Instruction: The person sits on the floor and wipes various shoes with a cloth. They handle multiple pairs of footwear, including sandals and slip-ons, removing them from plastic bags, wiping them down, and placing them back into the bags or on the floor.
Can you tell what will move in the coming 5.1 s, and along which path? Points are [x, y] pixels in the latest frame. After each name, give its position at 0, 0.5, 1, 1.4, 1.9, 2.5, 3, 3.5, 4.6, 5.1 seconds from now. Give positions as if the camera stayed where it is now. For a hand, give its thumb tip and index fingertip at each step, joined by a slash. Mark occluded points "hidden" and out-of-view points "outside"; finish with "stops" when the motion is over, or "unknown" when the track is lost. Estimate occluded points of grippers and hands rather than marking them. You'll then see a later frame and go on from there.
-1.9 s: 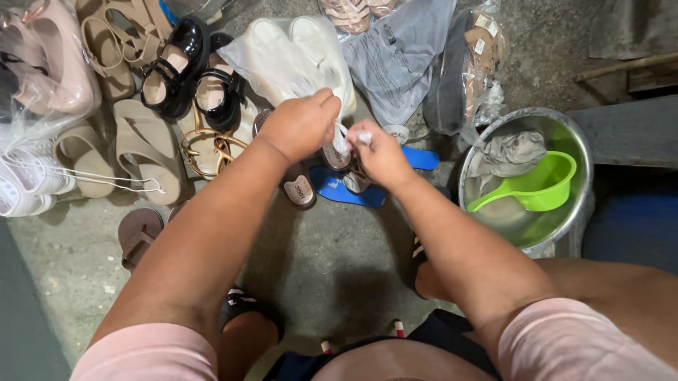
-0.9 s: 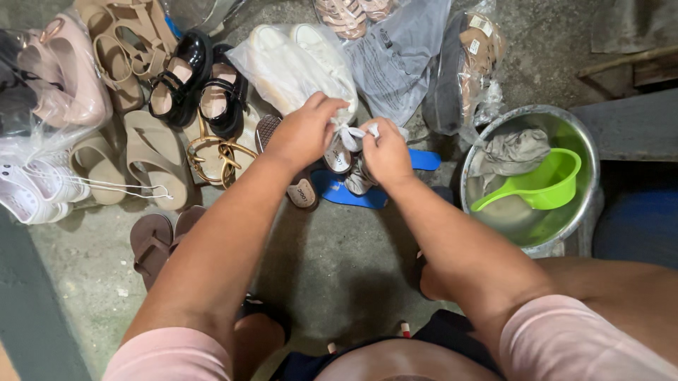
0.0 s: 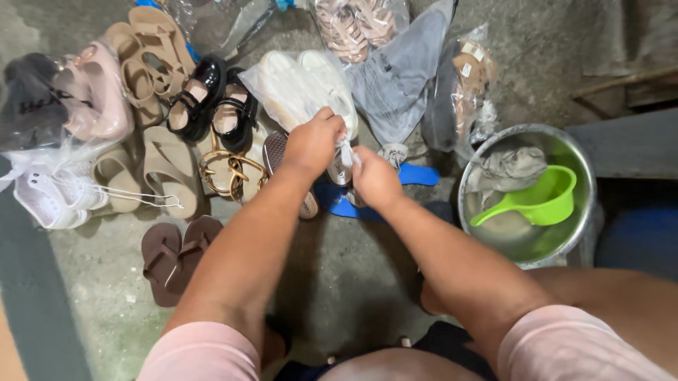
white sneakers in a tied plastic bag: [301, 90] [309, 114] [227, 230] [113, 285] [120, 289] stops
clear plastic bag with blue wave print: [225, 23] [225, 23] [225, 23] [225, 23] [225, 23] [225, 23] [210, 18] [268, 76] outside outside
left hand: [337, 132]/[339, 133] [333, 260]/[331, 215] [277, 331]/[260, 300] [262, 349]/[222, 291] [298, 234]/[286, 184] [302, 192]/[279, 121] [289, 188]/[270, 112] [307, 226]/[281, 151] [335, 303]/[328, 298] [335, 337]/[334, 330]
right hand: [355, 161]/[353, 156] [348, 103]/[345, 101] [276, 194]/[271, 188] [166, 252]/[177, 234] [291, 188]/[288, 183] [314, 77]/[315, 68] [280, 26]/[286, 16] outside [439, 332]/[433, 334] [441, 320]/[440, 322]

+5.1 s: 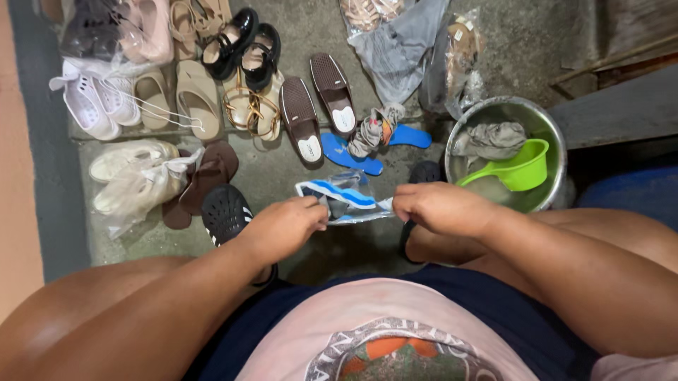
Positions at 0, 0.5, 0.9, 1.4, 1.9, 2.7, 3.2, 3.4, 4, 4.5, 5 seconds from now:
clear plastic bag with blue wave print: [344, 203] [338, 200] [351, 200] [358, 193] [364, 187] [358, 189] [374, 169] [373, 161] [352, 154] [347, 221] [426, 128]
white and navy wedge sandal: hidden hidden hidden hidden hidden [333, 195] [362, 172] [362, 164] [405, 120] [439, 86] [523, 7]
white and navy wedge sandal: hidden hidden hidden hidden hidden hidden hidden hidden [423, 147] [445, 121] [517, 60]
left hand: [319, 229]/[318, 224] [327, 235]/[333, 231] [335, 244]/[343, 241] [348, 241]/[353, 238] [346, 244]/[364, 222] [276, 217]/[278, 199] [307, 181]/[314, 174] [308, 182]/[315, 167] [284, 163]/[278, 156] [315, 187]/[296, 179] [386, 127]/[381, 116]
right hand: [414, 219]/[412, 219] [382, 223]/[362, 217] [351, 232]/[333, 215] [348, 222]/[340, 205] [351, 220]/[344, 196] [374, 177]/[363, 165] [417, 183]/[406, 121] [425, 175]/[407, 115] [446, 143]/[453, 86] [479, 123]/[500, 47] [551, 65]/outside

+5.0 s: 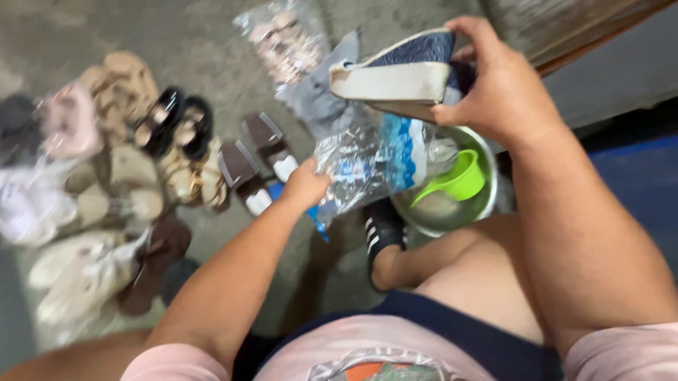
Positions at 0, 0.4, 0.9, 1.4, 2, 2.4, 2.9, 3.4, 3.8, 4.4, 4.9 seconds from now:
clear plastic bag with blue wave print: [371, 164] [429, 76] [473, 64] stops
white and navy wedge sandal: [394, 74] outside [429, 36] [275, 124] [251, 205] [246, 257] [271, 174] [273, 157] [254, 147] [181, 177] [189, 182]
white and navy wedge sandal: [413, 108] outside outside [297, 79] [265, 125] [289, 162] stops
grey cloth with orange print: [305, 192] [305, 192] [305, 192] [305, 192] [305, 192] [297, 200] [338, 148] [326, 235] [222, 308] [187, 354] outside
left hand: [327, 180]/[322, 168] [428, 89]/[390, 72] [370, 88]/[375, 108] [281, 119]/[306, 121] [254, 213]/[231, 203] [267, 273]/[251, 258] [312, 201]/[252, 182] [297, 185]/[251, 159] [286, 218]/[253, 171] [127, 212]/[227, 177] [98, 220]/[212, 165]
right hand: [436, 115]/[454, 26] [529, 46]/outside [451, 74]/outside [330, 140]/[306, 105] [313, 175]/[303, 153] [315, 194]/[314, 189] [438, 57]/[374, 56] [351, 167]/[335, 162] [274, 202]/[258, 183] [261, 280]/[235, 261] [275, 279]/[235, 280]

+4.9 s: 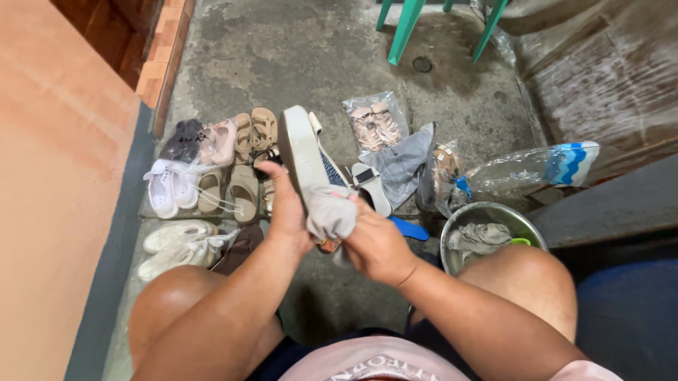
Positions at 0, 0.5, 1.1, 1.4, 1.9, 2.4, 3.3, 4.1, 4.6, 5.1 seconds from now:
white and navy wedge sandal: [310, 164] [324, 153] [338, 174] [342, 189] [342, 191] [336, 177] [327, 156] [301, 142] [336, 164] [358, 165]
grey cloth with orange print: [332, 215] [344, 185] [346, 188] [343, 173] [354, 170] [336, 177] [337, 201] [364, 196] [353, 213] [389, 148]
left hand: [260, 164]/[324, 161] [318, 163]/[320, 159] [306, 163]/[334, 164] [314, 175]/[334, 176] [331, 173]/[332, 171] [317, 162]/[319, 162] [309, 166]/[338, 166] [287, 151]/[323, 145] [321, 164]/[346, 166] [347, 180]/[334, 151]
right hand: [346, 235]/[327, 218] [346, 217]/[335, 179] [349, 205]/[346, 193] [353, 192]/[348, 171] [352, 184]/[352, 163] [357, 201]/[339, 178] [353, 217]/[340, 204] [381, 201]/[374, 186] [360, 204]/[350, 196] [399, 147]/[389, 139]

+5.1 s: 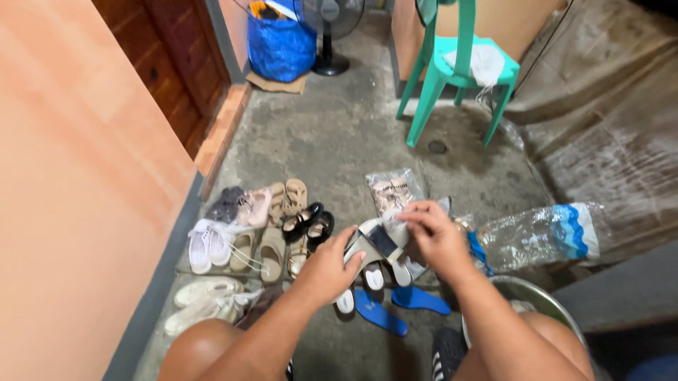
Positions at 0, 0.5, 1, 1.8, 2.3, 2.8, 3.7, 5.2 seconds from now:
white and navy wedge sandal: [373, 241] [374, 245] [366, 250] [374, 247] [372, 249] [360, 246] [375, 277] [347, 276]
grey cloth with orange print: [400, 228] [386, 268] [395, 249] [383, 258] [391, 251] [419, 243] [391, 225] [369, 302]
left hand: [362, 255]/[352, 227] [368, 262]/[359, 225] [360, 269]/[356, 227] [356, 260]/[360, 220] [362, 263]/[363, 225] [343, 240]/[365, 244] [374, 276]/[379, 278] [349, 284]/[330, 250]
right hand: [409, 227]/[401, 220] [400, 243]/[394, 234] [402, 241]/[392, 231] [390, 271]/[379, 265] [412, 250]/[401, 238] [384, 261]/[378, 254] [402, 233]/[389, 217] [376, 259]/[382, 252]

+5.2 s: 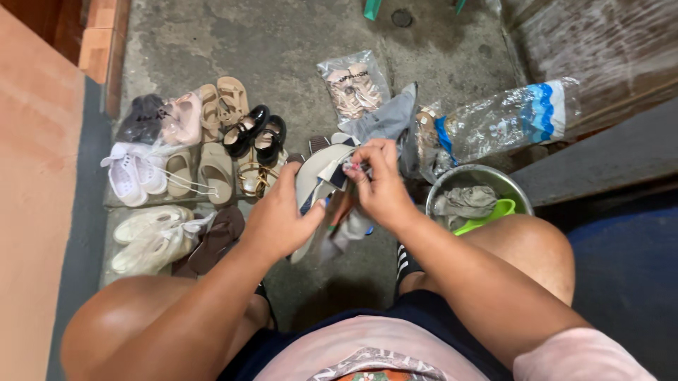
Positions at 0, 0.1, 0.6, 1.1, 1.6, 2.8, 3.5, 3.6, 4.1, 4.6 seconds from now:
white and navy wedge sandal: [316, 196] [320, 201] [311, 187] [290, 171] [310, 143] [304, 102] [317, 101] [317, 101] [317, 101] hidden
white and navy wedge sandal: [343, 141] [343, 141] [343, 141] [343, 141] [343, 141] [343, 141] [365, 154] [364, 150] [344, 184] [319, 166]
grey cloth with orange print: [346, 217] [341, 219] [366, 161] [319, 259] [332, 183] [354, 178] [349, 213] [352, 221] [365, 197] [342, 202]
left hand: [322, 202]/[295, 165] [316, 204]/[293, 176] [306, 188]/[294, 174] [286, 166]/[299, 162] [293, 137]/[329, 139] [312, 128]/[293, 121] [346, 152]/[338, 140] [342, 142]/[335, 132] [329, 119]/[300, 118] [307, 150]/[311, 138]
right hand: [351, 170]/[357, 161] [354, 171]/[357, 161] [375, 140]/[372, 133] [344, 212]/[334, 206] [349, 203]/[340, 193] [368, 182]/[367, 174] [350, 219]/[348, 211] [358, 211]/[354, 206] [362, 178]/[356, 163] [342, 198]/[327, 181]

